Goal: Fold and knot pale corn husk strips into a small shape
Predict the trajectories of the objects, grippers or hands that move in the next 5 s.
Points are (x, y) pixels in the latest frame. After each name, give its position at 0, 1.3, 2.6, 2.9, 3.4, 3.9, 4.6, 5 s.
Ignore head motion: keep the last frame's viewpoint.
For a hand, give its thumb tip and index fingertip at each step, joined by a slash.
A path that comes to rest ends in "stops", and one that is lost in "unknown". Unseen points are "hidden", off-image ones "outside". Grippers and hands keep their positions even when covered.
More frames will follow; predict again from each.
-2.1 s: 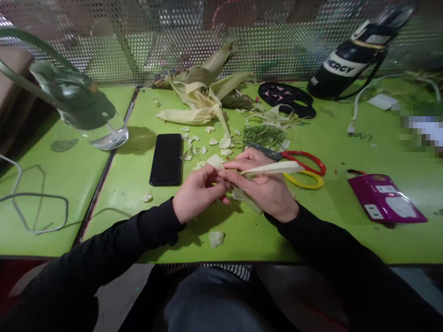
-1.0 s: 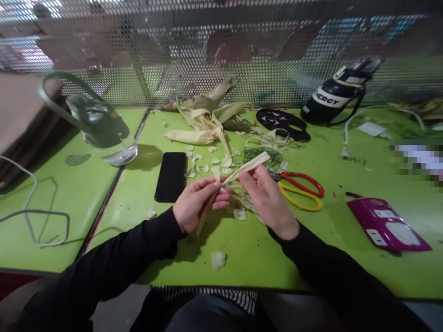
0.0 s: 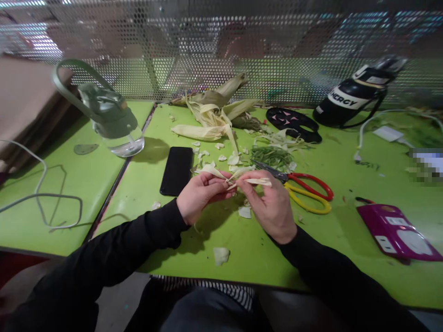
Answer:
pale corn husk strips: (231, 183) (220, 174) (227, 191) (228, 184) (230, 187) (232, 181) (231, 179) (240, 199)
left hand: (231, 183)/(230, 177) (221, 175)/(221, 170) (232, 192)/(232, 188) (236, 193)/(231, 188) (234, 193)/(230, 184) (234, 184)/(228, 177) (230, 177)/(225, 173) (246, 203)/(244, 190)
right hand: (239, 181)/(240, 182) (228, 192)/(229, 192) (233, 192)/(231, 192) (230, 185)/(234, 182) (244, 185)/(239, 179) (239, 183)/(240, 173) (236, 183)/(235, 173) (238, 181)/(233, 181)

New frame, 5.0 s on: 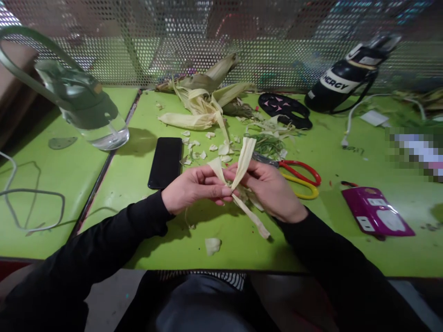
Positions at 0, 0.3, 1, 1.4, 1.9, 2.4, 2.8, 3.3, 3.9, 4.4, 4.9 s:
pale corn husk strips: (231, 189) (223, 169) (216, 171) (220, 175) (223, 177) (225, 184) (224, 187) (221, 184) (222, 181) stops
left hand: (237, 193)/(235, 179) (226, 172)/(222, 164) unknown
right hand: (229, 170)/(224, 170) (232, 168)/(228, 162) (245, 170)/(220, 180) (223, 177)/(222, 168) (229, 171)/(230, 169) (231, 168)/(230, 165) (239, 165)/(237, 167) (224, 179)/(222, 182) (227, 178)/(221, 177) (226, 182)/(223, 185) (231, 182)/(231, 183)

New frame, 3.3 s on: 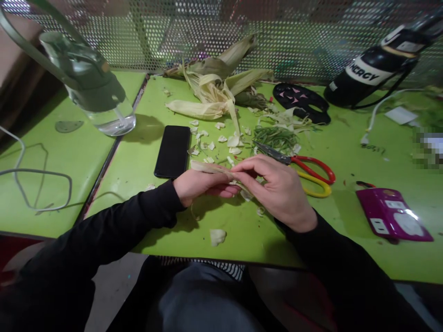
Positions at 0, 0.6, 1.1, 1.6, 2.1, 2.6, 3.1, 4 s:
pale corn husk strips: (231, 176) (233, 174) (231, 173) (235, 174) (235, 175) (234, 172) (233, 168) (229, 161)
left hand: (233, 176)/(239, 178) (235, 175)/(237, 177) (232, 174)/(237, 177) (235, 177)/(242, 181) (234, 179)/(239, 180) (234, 177)/(237, 176) (232, 176)/(234, 174) (224, 168)/(230, 157)
right hand: (235, 171)/(233, 174) (238, 170)/(232, 169) (238, 175)/(234, 178) (242, 175)/(242, 176) (244, 176)/(242, 182) (240, 173)/(237, 173) (238, 172)/(234, 172) (228, 172)/(233, 169)

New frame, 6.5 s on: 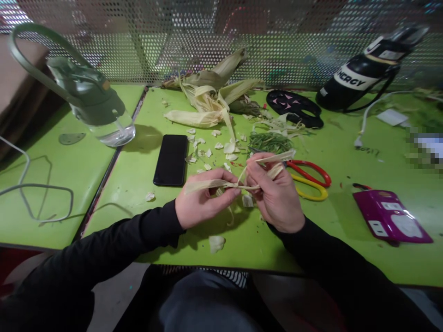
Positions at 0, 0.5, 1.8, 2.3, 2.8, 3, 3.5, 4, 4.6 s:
pale corn husk strips: (237, 184) (229, 176) (231, 183) (227, 182) (229, 181) (228, 176) (228, 175) (230, 173) (232, 177)
left hand: (240, 190)/(236, 187) (237, 181)/(234, 179) (243, 196)/(242, 205) (230, 179)/(235, 186) (227, 183)/(229, 185) (223, 176)/(230, 173) (233, 174)/(227, 169) (230, 174)/(230, 170) (233, 182)/(229, 175)
right hand: (247, 162)/(247, 163) (240, 166)/(228, 160) (230, 177)/(233, 182) (234, 180)/(232, 180) (235, 175)/(236, 177) (237, 176)/(239, 172) (229, 180)/(234, 184) (236, 177)/(238, 183) (238, 180)/(242, 189)

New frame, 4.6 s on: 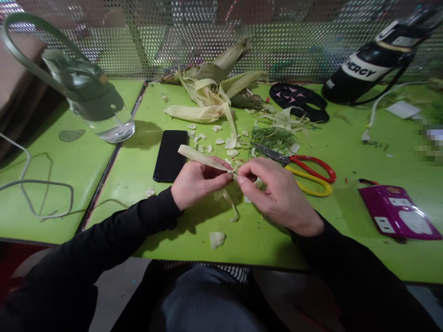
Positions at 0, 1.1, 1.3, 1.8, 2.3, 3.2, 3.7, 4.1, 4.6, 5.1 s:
pale corn husk strips: (233, 172) (237, 184) (236, 182) (228, 175) (229, 169) (238, 178) (231, 162) (232, 168) (228, 163) (229, 170)
left hand: (234, 177)/(230, 171) (248, 189)/(242, 195) (250, 188)/(242, 193) (237, 173)/(229, 180) (227, 169)/(232, 166) (237, 180)/(241, 174) (233, 163)/(236, 157) (235, 166)/(230, 164) (224, 163)/(229, 163) (232, 174)/(230, 171)
right hand: (239, 176)/(243, 185) (238, 166)/(238, 174) (238, 164)/(236, 172) (237, 171)/(239, 174) (239, 167)/(241, 165) (233, 174)/(226, 178) (227, 175)/(230, 182) (229, 182)/(236, 196) (233, 168)/(230, 173) (234, 172)/(235, 181)

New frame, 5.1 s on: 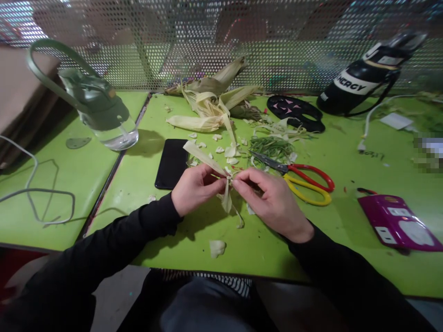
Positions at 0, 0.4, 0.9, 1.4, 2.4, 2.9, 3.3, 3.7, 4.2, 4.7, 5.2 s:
pale corn husk strips: (228, 178) (227, 175) (228, 175) (236, 189) (229, 175) (227, 173) (230, 177) (230, 179) (230, 180) (235, 182) (231, 176)
left hand: (231, 182)/(230, 179) (232, 182)/(228, 178) (231, 180)/(230, 176) (240, 196)/(240, 194) (230, 176)/(228, 173) (235, 176)/(232, 177) (237, 180)/(236, 179) (230, 179)/(229, 179) (238, 187)/(228, 179) (236, 185)/(234, 185) (232, 179)/(228, 177)
right hand: (233, 181)/(234, 189) (231, 180)/(232, 187) (232, 178)/(232, 186) (234, 174)/(236, 179) (232, 180)/(231, 182) (237, 181)/(229, 176) (235, 185)/(229, 179) (235, 190)/(227, 188) (237, 180)/(237, 182) (241, 178)/(241, 184) (232, 186)/(238, 183)

